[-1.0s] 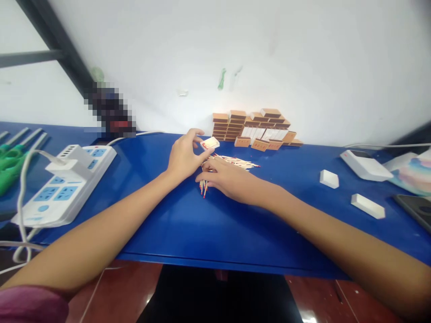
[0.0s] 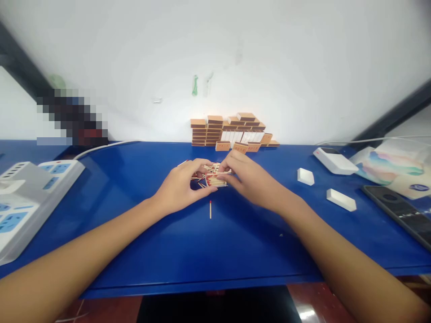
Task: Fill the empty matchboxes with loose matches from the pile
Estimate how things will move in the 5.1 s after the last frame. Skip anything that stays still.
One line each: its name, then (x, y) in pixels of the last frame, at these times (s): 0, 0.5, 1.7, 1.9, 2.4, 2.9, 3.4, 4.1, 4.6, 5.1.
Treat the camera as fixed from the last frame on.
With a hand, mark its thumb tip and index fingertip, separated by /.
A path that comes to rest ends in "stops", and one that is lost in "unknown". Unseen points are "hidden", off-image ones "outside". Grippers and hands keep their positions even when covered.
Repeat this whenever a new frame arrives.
white matchbox tray with matches: (216, 180) (217, 180) (218, 186) (218, 183) (204, 164) (213, 171) (207, 164) (204, 163) (212, 173) (216, 178)
red-tipped wooden match: (211, 210) (211, 210) (211, 210) (211, 210) (212, 211) (222, 183) hidden hidden hidden hidden
left hand: (215, 188)/(215, 166) (215, 188)/(214, 166) (219, 194)/(221, 168) (218, 191)/(217, 166) (206, 171)/(198, 155) (213, 181)/(207, 161) (209, 174)/(201, 156) (205, 172)/(200, 154) (213, 181)/(207, 161) (215, 184)/(211, 163)
right hand: (221, 174)/(223, 177) (223, 176)/(222, 179) (217, 183)/(219, 187) (222, 178)/(222, 180) (208, 211)/(224, 209) (222, 179)/(226, 182) (227, 168)/(226, 171) (221, 184)/(223, 186) (227, 167)/(227, 171) (228, 166)/(225, 167)

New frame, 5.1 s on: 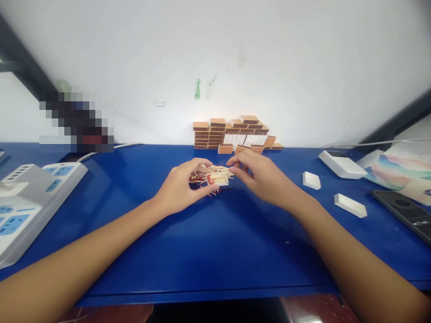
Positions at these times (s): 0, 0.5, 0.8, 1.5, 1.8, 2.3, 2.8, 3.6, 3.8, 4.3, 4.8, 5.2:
white matchbox tray with matches: (218, 179) (217, 181) (218, 182) (220, 182) (221, 182) (221, 183) (221, 184) (222, 183) (215, 170) (211, 166) (211, 166) (216, 172)
left hand: (217, 186)/(213, 165) (218, 189)/(215, 167) (219, 191)/(218, 168) (220, 190)/(221, 169) (220, 190)/(221, 171) (221, 191)/(221, 173) (221, 190)/(223, 172) (219, 185)/(215, 167) (214, 177)/(208, 161) (211, 172)/(206, 158) (211, 171)/(206, 157) (214, 178)/(211, 164)
right hand: (231, 168)/(228, 168) (227, 180)/(226, 183) (226, 182)/(227, 184) (224, 183)/(225, 186) (225, 181)/(228, 185) (223, 184)/(230, 188) (222, 182)/(229, 187) (230, 169)/(232, 172) (229, 171)/(230, 174) (228, 175)/(228, 179) (227, 177)/(229, 182) (226, 180)/(228, 184)

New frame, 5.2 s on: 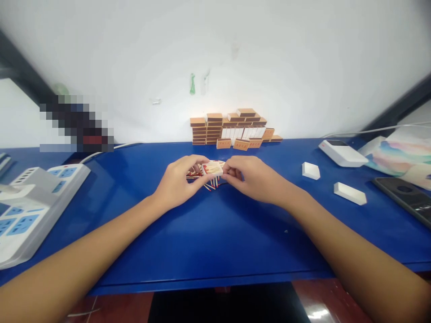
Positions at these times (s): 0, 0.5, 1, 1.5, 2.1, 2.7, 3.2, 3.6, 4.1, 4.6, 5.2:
white matchbox tray with matches: (213, 169) (212, 168) (209, 163) (210, 165) (210, 168) (212, 178) (216, 183) (215, 183) (216, 183) (217, 184) (217, 187)
left hand: (212, 174)/(208, 161) (212, 176)/(207, 164) (208, 171)/(204, 161) (210, 173)/(206, 162) (211, 174)/(205, 163) (214, 184)/(209, 174) (218, 190)/(214, 182) (218, 190)/(215, 183) (218, 190)/(215, 183) (219, 191)/(216, 184) (221, 194)/(217, 189)
right hand: (224, 176)/(226, 179) (224, 175)/(226, 179) (225, 185)/(229, 186) (224, 185)/(227, 185) (225, 181)/(231, 186) (224, 173)/(227, 176) (220, 181)/(226, 185) (220, 181)/(227, 184) (220, 181)/(227, 185) (220, 183)/(227, 187) (220, 185)/(230, 190)

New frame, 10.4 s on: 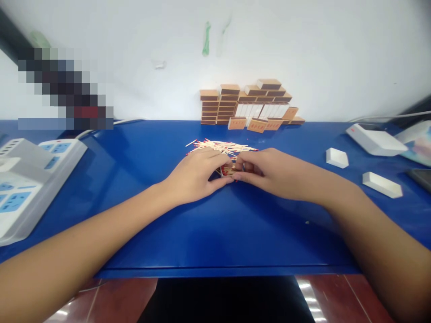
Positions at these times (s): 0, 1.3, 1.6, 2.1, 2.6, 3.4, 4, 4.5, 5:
white matchbox tray with matches: (230, 170) (231, 164) (232, 166) (232, 163) (226, 154) (210, 136) (226, 152) (229, 152) (216, 138)
left hand: (233, 178)/(228, 174) (229, 175)/(230, 145) (232, 176)/(233, 145) (231, 175)/(230, 143) (223, 160)/(220, 134) (210, 145)/(204, 127) (225, 162)/(222, 136) (228, 161)/(220, 137) (217, 147)/(209, 128)
right hand: (232, 174)/(246, 179) (241, 154)/(248, 160) (240, 153)/(244, 157) (235, 164)/(240, 167) (256, 129)/(261, 138) (308, 111)/(304, 121) (232, 152)/(230, 154) (243, 142)/(245, 148) (246, 150)/(244, 148)

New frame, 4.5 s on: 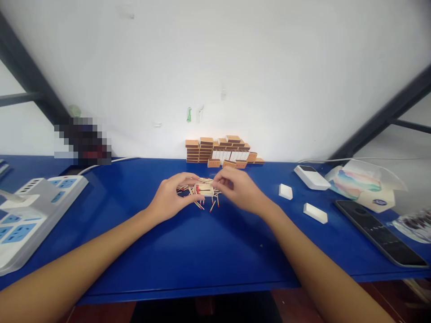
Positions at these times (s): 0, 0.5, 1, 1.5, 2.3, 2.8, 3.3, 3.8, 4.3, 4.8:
white matchbox tray with matches: (205, 189) (196, 179) (199, 182) (201, 186) (204, 188) (204, 187) (202, 187) (199, 178) (203, 185) (202, 187)
red-tipped wooden match: hidden hidden hidden hidden hidden hidden (219, 203) (219, 203) (218, 205) (211, 209)
left hand: (203, 196)/(199, 178) (197, 185)/(191, 171) (199, 189)/(194, 173) (200, 193)/(196, 176) (205, 197)/(199, 177) (205, 196)/(199, 177) (206, 196)/(198, 177) (199, 188)/(192, 173) (201, 193)/(196, 177) (202, 193)/(197, 177)
right hand: (214, 183)/(217, 187) (221, 186)/(220, 184) (217, 189)/(218, 189) (221, 187)/(225, 191) (212, 188)/(213, 186) (212, 185)/(212, 187) (208, 184)/(208, 185) (226, 186)/(222, 186) (221, 203)/(223, 206) (216, 206)/(218, 208)

